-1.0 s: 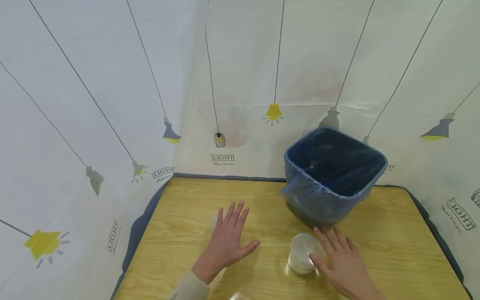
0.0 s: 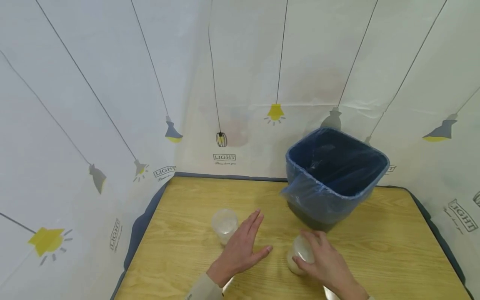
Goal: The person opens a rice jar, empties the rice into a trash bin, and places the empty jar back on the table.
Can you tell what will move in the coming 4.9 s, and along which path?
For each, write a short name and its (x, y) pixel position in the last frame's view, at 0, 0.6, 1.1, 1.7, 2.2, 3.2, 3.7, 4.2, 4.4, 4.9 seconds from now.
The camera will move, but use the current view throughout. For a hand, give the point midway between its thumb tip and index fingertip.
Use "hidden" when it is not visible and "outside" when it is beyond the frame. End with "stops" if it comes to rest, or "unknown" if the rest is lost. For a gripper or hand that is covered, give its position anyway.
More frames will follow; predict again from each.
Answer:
clear plastic rice jar: (299, 257) (292, 245) (291, 230) (289, 228) (285, 225) (285, 231) (285, 233) (287, 234) (287, 232) (283, 227)
clear round jar lid: (306, 247) (307, 234) (308, 223) (303, 221) (299, 218) (297, 222) (297, 224) (299, 226) (300, 226) (296, 221)
left hand: (266, 225) (272, 226) (289, 225) (288, 223) (284, 222) (286, 227) (287, 229) (290, 229) (287, 227) (283, 223)
right hand: (295, 239) (298, 223) (298, 212) (294, 210) (290, 204) (288, 211) (288, 213) (288, 217) (289, 215) (288, 211)

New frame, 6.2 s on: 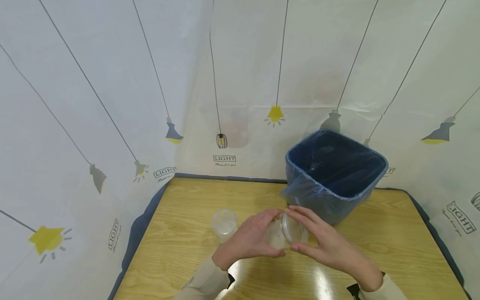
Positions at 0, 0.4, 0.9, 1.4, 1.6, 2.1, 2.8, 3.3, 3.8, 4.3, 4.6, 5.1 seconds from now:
right hand: (287, 224) (287, 227) (290, 211) (287, 213) (287, 215) (284, 222) (284, 227) (289, 213) (290, 221) (290, 227) (289, 227) (289, 214)

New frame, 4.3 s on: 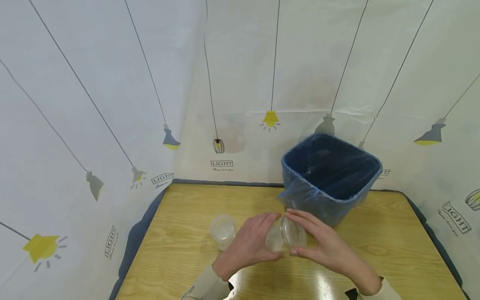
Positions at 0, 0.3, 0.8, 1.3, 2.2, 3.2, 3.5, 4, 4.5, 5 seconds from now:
right hand: (286, 229) (286, 230) (285, 217) (284, 220) (284, 217) (283, 219) (282, 220) (282, 222) (282, 224) (283, 226)

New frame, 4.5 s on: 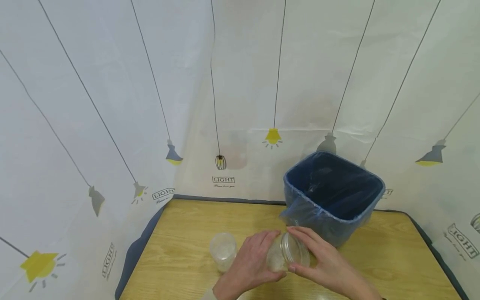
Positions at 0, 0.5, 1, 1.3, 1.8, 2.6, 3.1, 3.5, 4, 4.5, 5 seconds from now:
clear plastic rice jar: (281, 253) (281, 254) (282, 251) (285, 249) (284, 247) (283, 247) (282, 248) (281, 247) (282, 244) (278, 241) (274, 240)
clear round jar lid: (295, 250) (297, 251) (297, 243) (300, 241) (299, 243) (300, 242) (299, 245) (302, 246) (311, 243) (367, 243) (376, 272)
left hand: (281, 248) (282, 248) (282, 244) (285, 244) (284, 243) (283, 243) (282, 244) (282, 243) (281, 241) (278, 238) (274, 236)
right hand: (285, 242) (286, 244) (290, 231) (290, 228) (288, 234) (290, 230) (288, 236) (291, 239) (302, 237) (356, 231) (363, 257)

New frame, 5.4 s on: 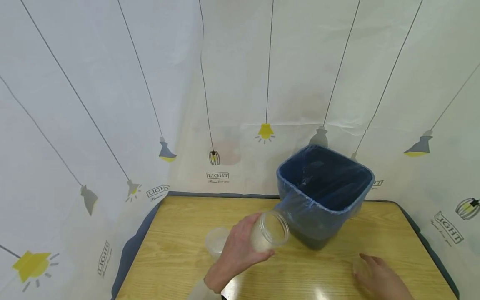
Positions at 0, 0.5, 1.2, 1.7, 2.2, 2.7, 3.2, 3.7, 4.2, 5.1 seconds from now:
clear plastic rice jar: (267, 233) (266, 232) (264, 231) (263, 231) (261, 230) (255, 225) (253, 212) (254, 192) (261, 183) (265, 180)
clear round jar lid: (362, 270) (363, 274) (366, 281) (366, 281) (366, 281) (366, 281) (366, 281) hidden hidden hidden
blue trash bin with plastic liner: (323, 196) (323, 196) (323, 196) (323, 196) (322, 196) (312, 198) (303, 199) stops
left hand: (267, 229) (265, 228) (263, 227) (261, 227) (258, 225) (254, 221) (253, 209) (252, 192) (258, 181) (263, 176)

